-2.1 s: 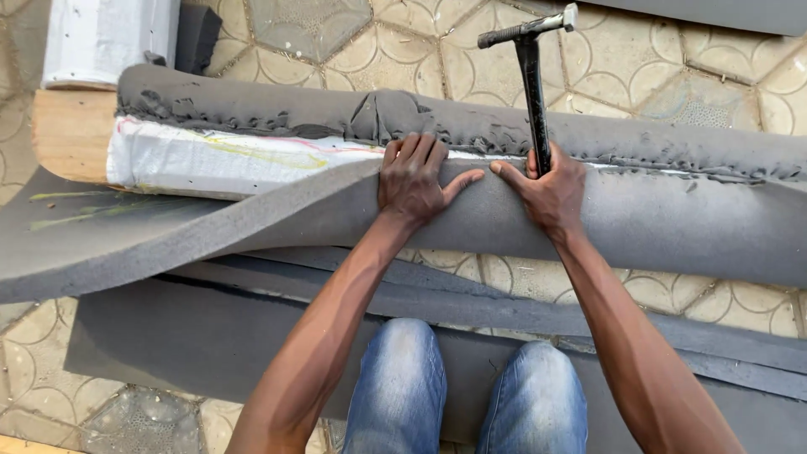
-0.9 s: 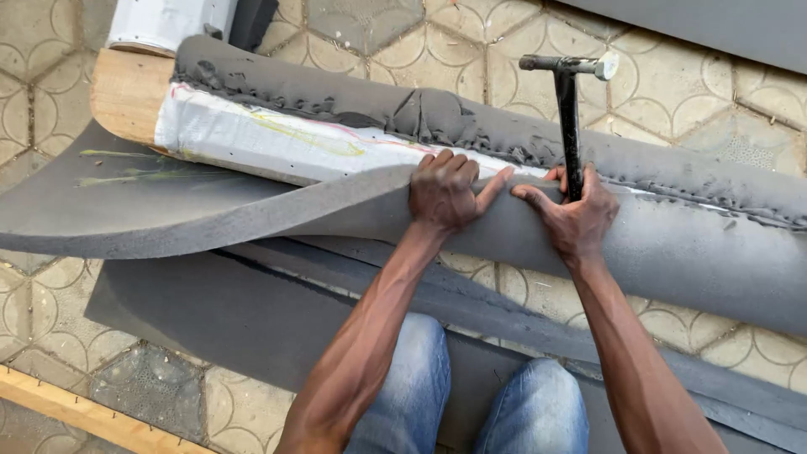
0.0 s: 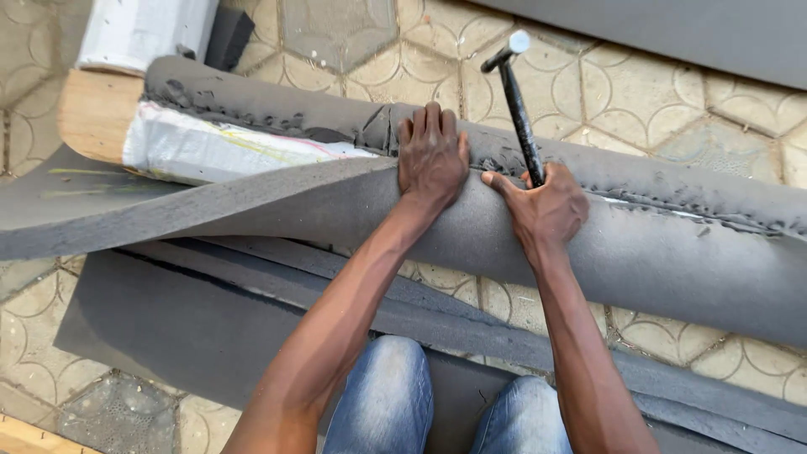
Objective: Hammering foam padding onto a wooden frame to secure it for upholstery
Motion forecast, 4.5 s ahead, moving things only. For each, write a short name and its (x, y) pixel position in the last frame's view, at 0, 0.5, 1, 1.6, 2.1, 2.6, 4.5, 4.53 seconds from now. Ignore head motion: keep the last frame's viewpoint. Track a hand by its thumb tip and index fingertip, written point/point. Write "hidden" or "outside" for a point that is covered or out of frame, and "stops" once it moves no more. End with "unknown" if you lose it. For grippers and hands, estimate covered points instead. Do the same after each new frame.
black-handled hammer: (520, 111) (622, 275) (635, 325) (505, 86) (510, 78) (534, 116) outside outside
long gray foam padding sheet: (385, 214) (379, 208) (379, 204) (369, 203) (372, 202) (370, 202) (364, 198) (363, 199)
left hand: (462, 127)/(449, 117) (485, 124)/(458, 103) (471, 106)/(454, 104) (455, 85)/(455, 89) (457, 201)/(458, 167) (463, 197)/(469, 163) (456, 195)/(465, 160) (457, 194)/(465, 159)
right hand: (486, 171)/(530, 185) (629, 346)/(565, 327) (628, 400)/(608, 354) (462, 162)/(487, 158) (469, 158)/(492, 157) (513, 184)/(513, 175) outside outside

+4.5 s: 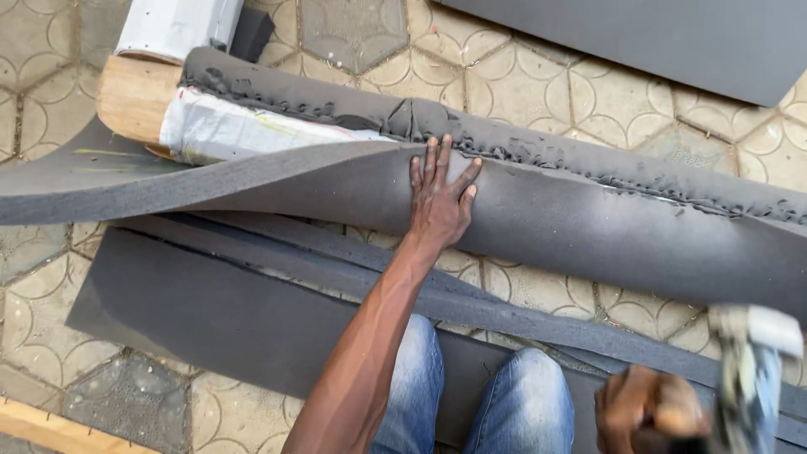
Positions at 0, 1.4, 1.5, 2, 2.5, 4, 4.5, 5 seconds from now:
black-handled hammer: (744, 391) (482, 185) (505, 166) (496, 112) (507, 113) (524, 164) (680, 290) (504, 175)
left hand: (472, 189)/(479, 160) (471, 187)/(477, 162) (472, 185)/(477, 160) (475, 194)/(450, 145) (414, 163)/(381, 124) (457, 160)/(433, 113) (457, 154)/(431, 108) (452, 154)/(426, 109)
right hand: (659, 401)/(643, 436) (500, 220)/(502, 201) (505, 206)/(514, 176) (461, 163)/(483, 158) (474, 159)/(493, 160) (540, 218)/(509, 200) (637, 363)/(600, 315) (518, 234)/(522, 201)

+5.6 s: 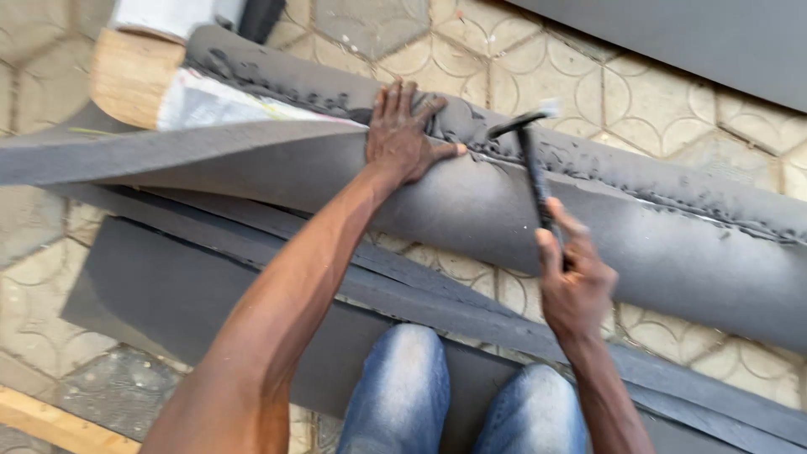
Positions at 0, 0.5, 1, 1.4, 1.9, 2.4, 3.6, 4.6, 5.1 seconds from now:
black-handled hammer: (535, 179) (749, 352) (512, 172) (619, 161) (650, 283) (484, 172) (650, 285) (456, 179) (672, 291)
long gray foam padding sheet: (410, 202) (401, 198) (399, 209) (396, 209) (394, 203) (392, 201) (390, 212) stops
left hand: (463, 148)/(439, 98) (453, 136)/(434, 96) (451, 141)/(433, 109) (448, 137)/(432, 100) (441, 133)/(426, 100) (435, 124)/(425, 96) (418, 103)/(410, 101) (407, 86)/(401, 88) (405, 83)/(399, 92)
right hand: (538, 240)/(552, 205) (667, 390)/(644, 371) (522, 230)/(528, 200) (564, 241)/(586, 239) (633, 362)/(606, 318) (506, 233)/(514, 196) (599, 356)/(592, 334) (482, 232)/(484, 207) (609, 354)/(598, 330)

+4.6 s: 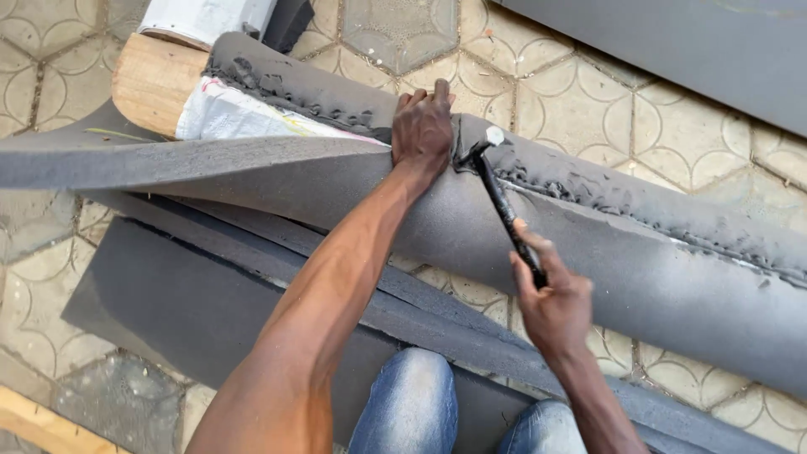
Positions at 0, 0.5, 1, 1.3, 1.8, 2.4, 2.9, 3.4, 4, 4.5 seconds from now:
black-handled hammer: (498, 202) (743, 348) (514, 206) (688, 173) (505, 151) (471, 119) (501, 136) (501, 121) (514, 118) (513, 125)
long gray foam padding sheet: (426, 221) (422, 223) (425, 224) (429, 228) (423, 238) (431, 224) (417, 213) (384, 220) (400, 222) (376, 173)
left hand: (449, 99)/(441, 101) (447, 97)/(439, 105) (444, 100)/(441, 104) (444, 104)/(442, 112) (443, 110)/(437, 113) (444, 112)/(436, 122) (466, 116)/(459, 129) (392, 250)/(393, 249) (301, 209)/(285, 213) (256, 136)/(211, 133)
right hand: (522, 260)/(527, 234) (664, 411)/(650, 380) (533, 264)/(536, 233) (611, 265)/(654, 256) (486, 212)/(491, 202) (454, 153)/(447, 168) (480, 168)/(470, 195) (475, 153)/(467, 175) (488, 155)/(481, 174) (483, 162)/(479, 180)

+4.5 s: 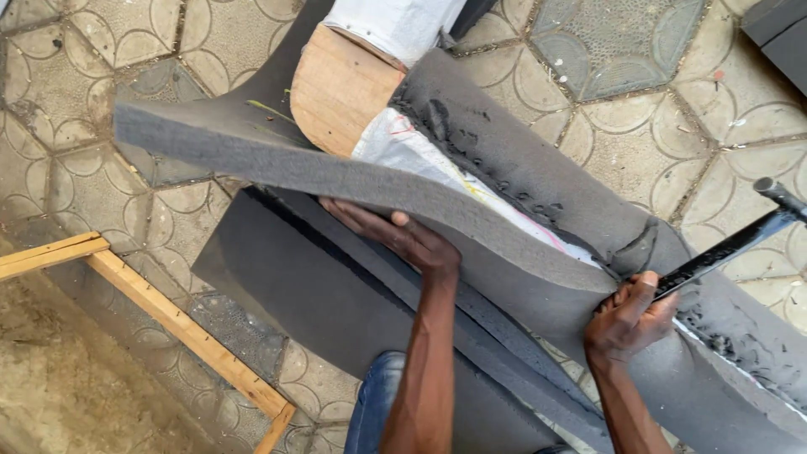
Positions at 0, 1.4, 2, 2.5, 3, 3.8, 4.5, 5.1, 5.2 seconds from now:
black-handled hammer: (729, 250) (526, 154) (532, 156) (545, 154) (549, 154) (558, 158) (566, 149) (614, 228) (640, 292)
long gray foam padding sheet: (523, 284) (512, 306) (621, 314) (603, 308) (569, 306) (571, 315) (561, 291) (556, 326) (554, 328)
left hand: (394, 220)/(343, 202) (468, 195)/(445, 170) (482, 201)/(452, 176) (478, 187)/(453, 165) (439, 148)/(404, 159) (450, 114)/(424, 141) (447, 86)/(426, 121) (458, 100)/(441, 100) (458, 98)/(441, 99)
right hand: (657, 277)/(639, 288) (472, 199)/(493, 211) (498, 201)/(520, 208) (488, 193)/(519, 208) (483, 191)/(519, 209) (459, 209)/(523, 218) (467, 192)/(523, 208) (639, 306)/(570, 306) (684, 400)/(589, 373)

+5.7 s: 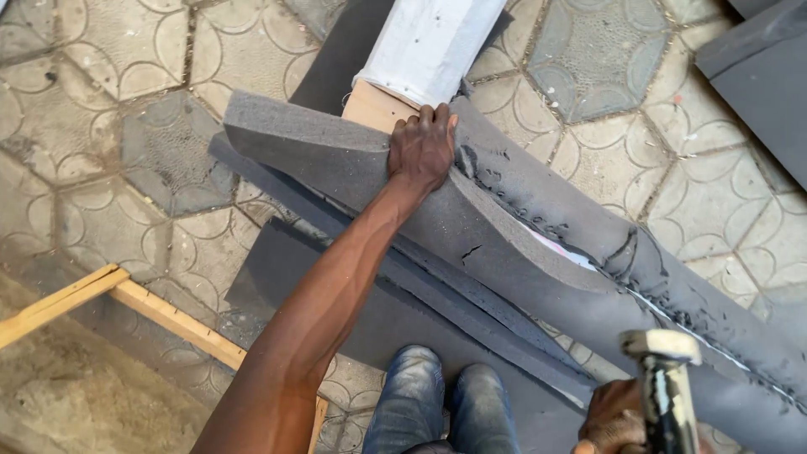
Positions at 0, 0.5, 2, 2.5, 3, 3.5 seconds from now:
black-handled hammer: (666, 393) (495, 144) (489, 202) (454, 194) (480, 205) (685, 337)
long gray foam padding sheet: (530, 288) (516, 279) (495, 277) (494, 272) (490, 281) (501, 276)
left hand: (455, 117)/(441, 114) (449, 119)/(439, 110) (454, 182)/(415, 154) (453, 182)/(406, 154) stops
right hand: (621, 416)/(589, 400) (440, 200)/(468, 202) (487, 254)/(494, 220) (487, 257)/(477, 214) (502, 258)/(508, 216) (639, 422)/(598, 379)

